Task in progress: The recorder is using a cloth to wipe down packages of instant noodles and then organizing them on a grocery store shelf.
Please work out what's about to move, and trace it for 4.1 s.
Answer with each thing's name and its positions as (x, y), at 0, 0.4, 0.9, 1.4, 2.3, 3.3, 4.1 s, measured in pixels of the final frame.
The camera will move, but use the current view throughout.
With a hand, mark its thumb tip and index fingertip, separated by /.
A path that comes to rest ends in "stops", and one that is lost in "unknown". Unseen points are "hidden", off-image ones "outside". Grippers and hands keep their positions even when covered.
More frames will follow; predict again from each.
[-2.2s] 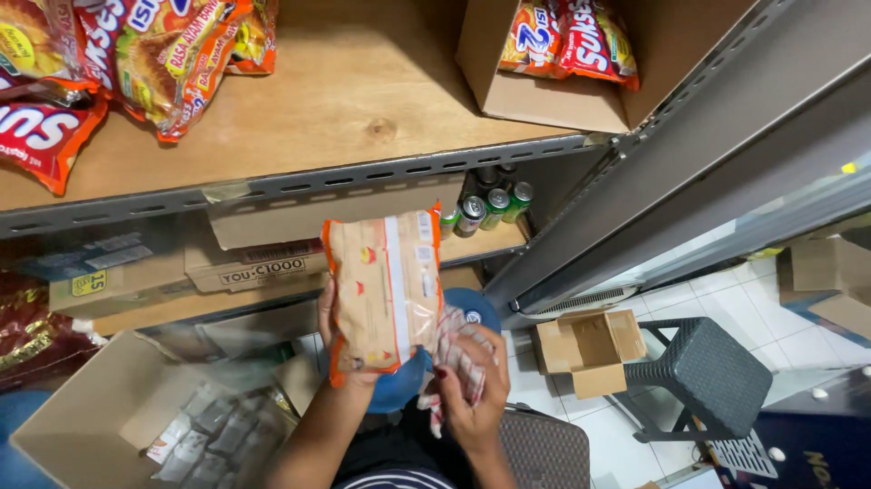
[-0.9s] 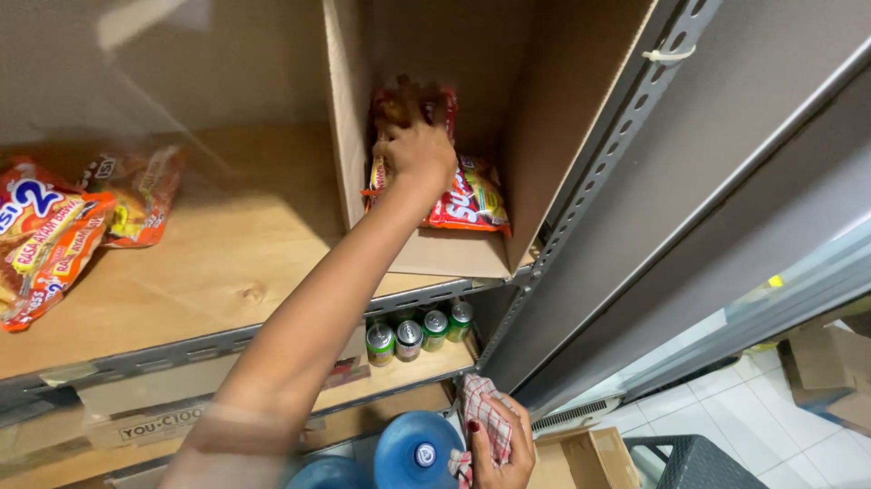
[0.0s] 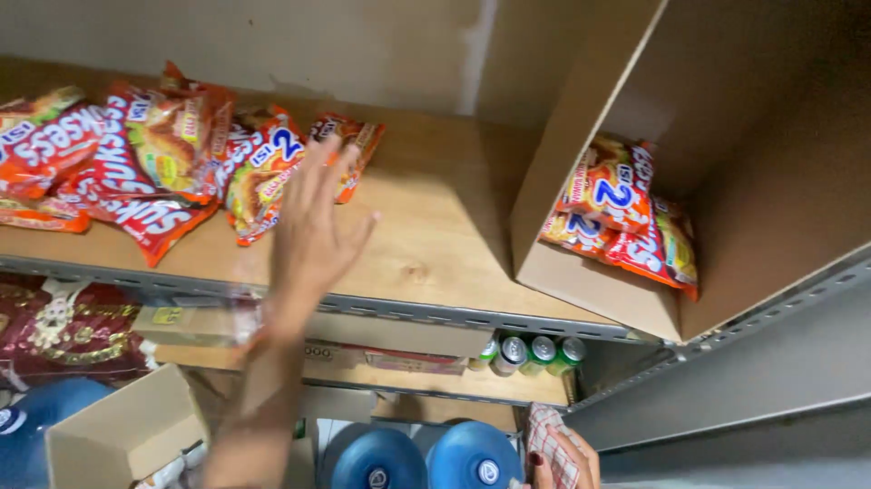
red and white checkered cloth: (550, 441) (496, 446) (484, 452) (495, 357) (474, 406) (424, 466) (528, 429)
orange Sukses's noodle packet: (263, 174) (295, 169) (339, 193) (416, 405) (423, 380) (443, 393) (438, 419)
left hand: (385, 224)/(358, 154) (320, 194)/(302, 112) (343, 224)/(320, 141) (398, 386)/(440, 355) (406, 334)/(446, 320) (405, 355)/(454, 362) (389, 378)/(434, 385)
right hand: (540, 451)/(556, 433) (485, 454)/(498, 429) (476, 458)/(490, 433) (466, 377)/(491, 344) (449, 423)/(465, 397) (406, 479)/(415, 460) (514, 446)/(536, 424)

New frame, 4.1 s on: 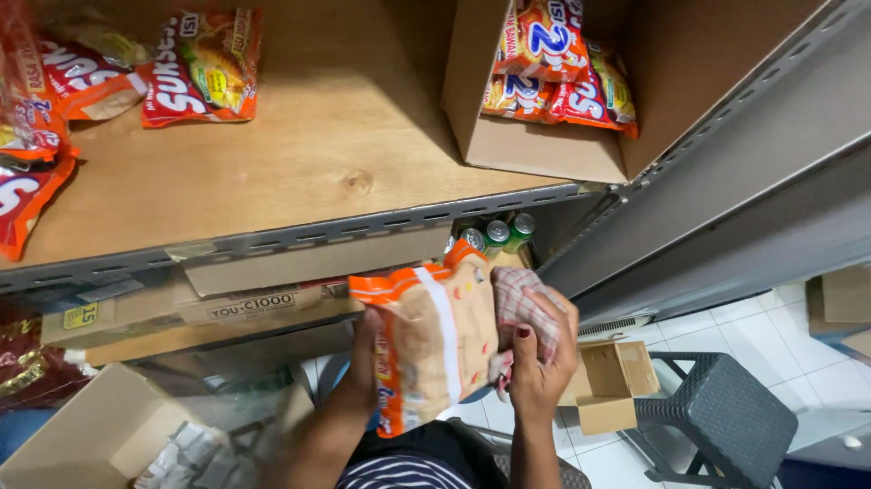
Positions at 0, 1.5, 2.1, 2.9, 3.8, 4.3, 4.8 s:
red and white checkered cloth: (523, 315) (422, 396) (420, 408) (527, 305) (479, 403) (517, 353) (519, 329)
orange Sukses's noodle packet: (430, 337) (442, 301) (442, 304) (441, 326) (442, 343) (448, 337) (454, 322)
left hand: (369, 315)/(416, 307) (412, 316)/(439, 256) (414, 318)/(434, 264) (371, 285)/(420, 265) (413, 316)/(437, 285) (420, 329)/(443, 304) (422, 307)/(448, 297)
right hand: (514, 335)/(528, 308) (422, 409)/(423, 381) (428, 413)/(414, 403) (498, 340)/(519, 305) (460, 422)/(484, 406) (497, 381)/(519, 355) (514, 348)/(537, 321)

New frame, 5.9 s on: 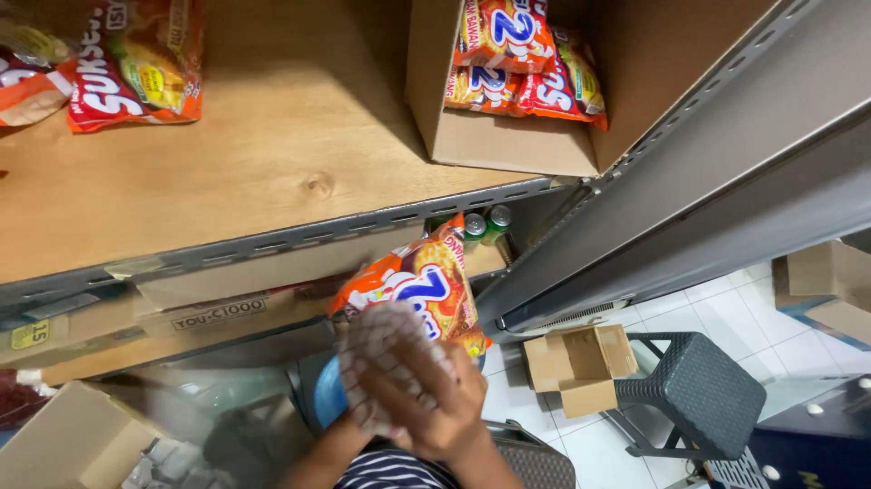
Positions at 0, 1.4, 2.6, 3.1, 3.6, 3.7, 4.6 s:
red and white checkered cloth: (386, 360) (549, 338) (534, 346) (597, 297) (591, 344) (589, 344) (576, 338)
orange Sukses's noodle packet: (419, 302) (501, 298) (472, 303) (529, 318) (624, 8) (615, 5) (579, 47)
left hand: (391, 334)/(396, 279) (407, 301)/(443, 298) (432, 307)/(466, 305) (513, 327)/(514, 267) outside outside (557, 91)/(599, 32)
right hand: (388, 401)/(384, 353) (518, 355)/(541, 341) (516, 366)/(538, 337) (576, 313)/(600, 287) (576, 353)/(597, 333) (576, 354)/(595, 333) (560, 346)/(579, 326)

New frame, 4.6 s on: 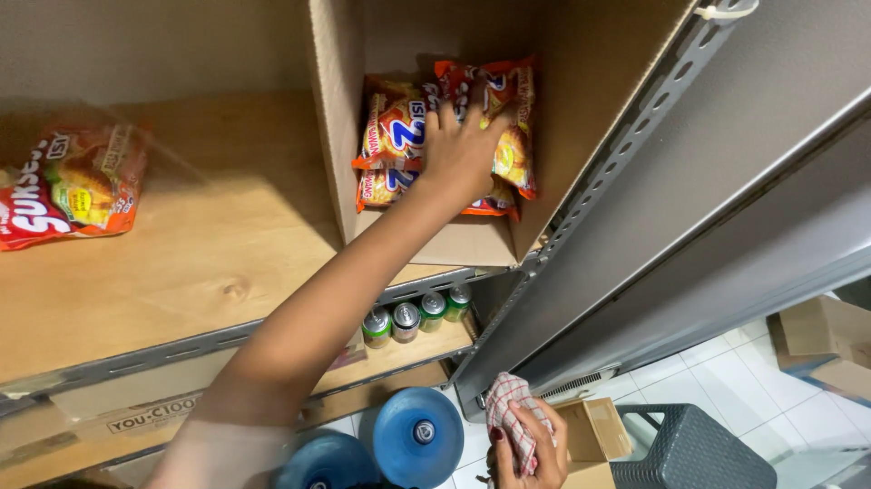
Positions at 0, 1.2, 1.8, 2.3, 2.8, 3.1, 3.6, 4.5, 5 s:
red and white checkered cloth: (514, 418) (477, 414) (420, 454) outside outside (376, 486) (339, 478) outside (286, 465)
orange Sukses's noodle packet: (491, 129) (464, 121) stops
orange Sukses's noodle packet: (71, 183) (71, 183) (143, 196) (353, 395) (320, 431) (348, 441) (338, 394) (308, 391) (308, 372)
left hand: (476, 168)/(507, 115) (299, 279)/(297, 249) (194, 199)/(111, 136) (294, 415)/(340, 357) (277, 438)/(331, 375) (316, 455)/(359, 394) (302, 396)/(347, 364) (259, 391)/(314, 355) (271, 410)/(307, 359)
right hand: (500, 428)/(516, 405) (470, 429)/(477, 401) (411, 470)/(413, 444) outside outside/(320, 487) outside/(375, 474) outside/(336, 473) outside outside/(264, 467)

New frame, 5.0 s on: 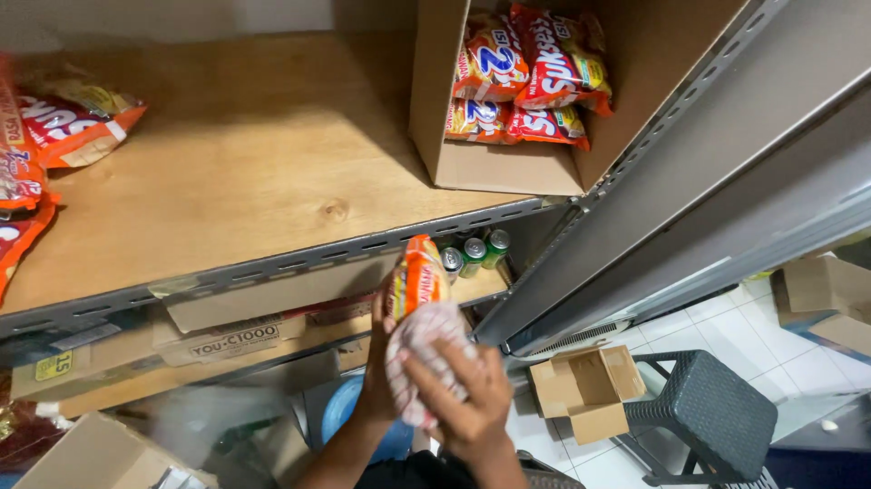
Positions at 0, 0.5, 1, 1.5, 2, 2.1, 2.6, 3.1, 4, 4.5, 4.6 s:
red and white checkered cloth: (427, 356) (485, 305) (505, 299) (488, 366) (455, 426) (468, 396) (456, 402) (424, 411) (455, 361) (418, 398) (402, 423)
orange Sukses's noodle packet: (419, 292) (419, 334) (425, 337) (412, 322) (447, 326) (456, 322) (457, 319) (456, 337) (445, 320) (396, 309) (387, 313)
left hand: (389, 324)/(407, 287) (374, 326)/(415, 310) (392, 367)/(425, 301) (354, 324)/(375, 300) (418, 329)/(420, 274) (429, 339)/(437, 279) (434, 350)/(440, 284) (422, 330)/(447, 304) (422, 333)/(451, 323) (361, 330)/(392, 303) (342, 325)/(379, 292)
right hand: (413, 398)/(412, 354) (460, 331)/(476, 302) (478, 327)/(491, 300) (476, 383)/(477, 351) (439, 447)/(451, 420) (455, 412)/(462, 390) (440, 432)/(443, 406) (419, 424)/(421, 408) (450, 385)/(456, 351) (414, 424)/(415, 390) (408, 443)/(405, 410)

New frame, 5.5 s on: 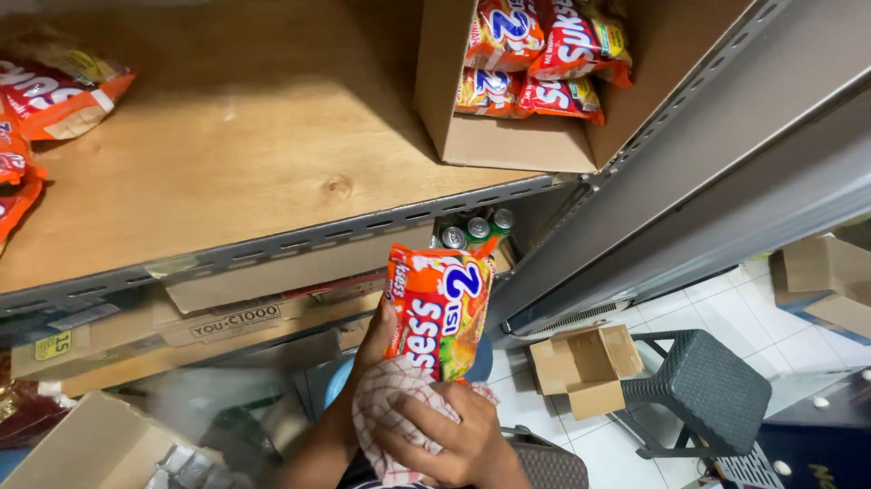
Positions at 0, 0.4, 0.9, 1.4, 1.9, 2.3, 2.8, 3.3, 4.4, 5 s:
red and white checkered cloth: (401, 414) (445, 354) (494, 333) (533, 321) (474, 395) (547, 356) (561, 350) (560, 335) (451, 348) (523, 310)
orange Sukses's noodle packet: (440, 312) (444, 301) (432, 318) (446, 331) (428, 311) (468, 351) (481, 338) (487, 342) (437, 298) (465, 336)
left hand: (426, 331)/(454, 287) (400, 299)/(441, 285) (393, 279)/(435, 276) (403, 287)/(444, 285) (365, 328)/(398, 286) (403, 329)/(438, 287) (409, 309)/(424, 263) (397, 310)/(411, 272) (390, 306)/(414, 307) (425, 340)/(456, 304)
right hand: (417, 438)/(407, 399) (433, 384)/(438, 346) (486, 360)/(498, 335) (526, 345)/(535, 318) (487, 348)/(477, 332) (536, 333)/(528, 315) (554, 326)/(544, 311) (563, 336)/(552, 320) (454, 366)/(470, 332) (496, 334)/(512, 309)

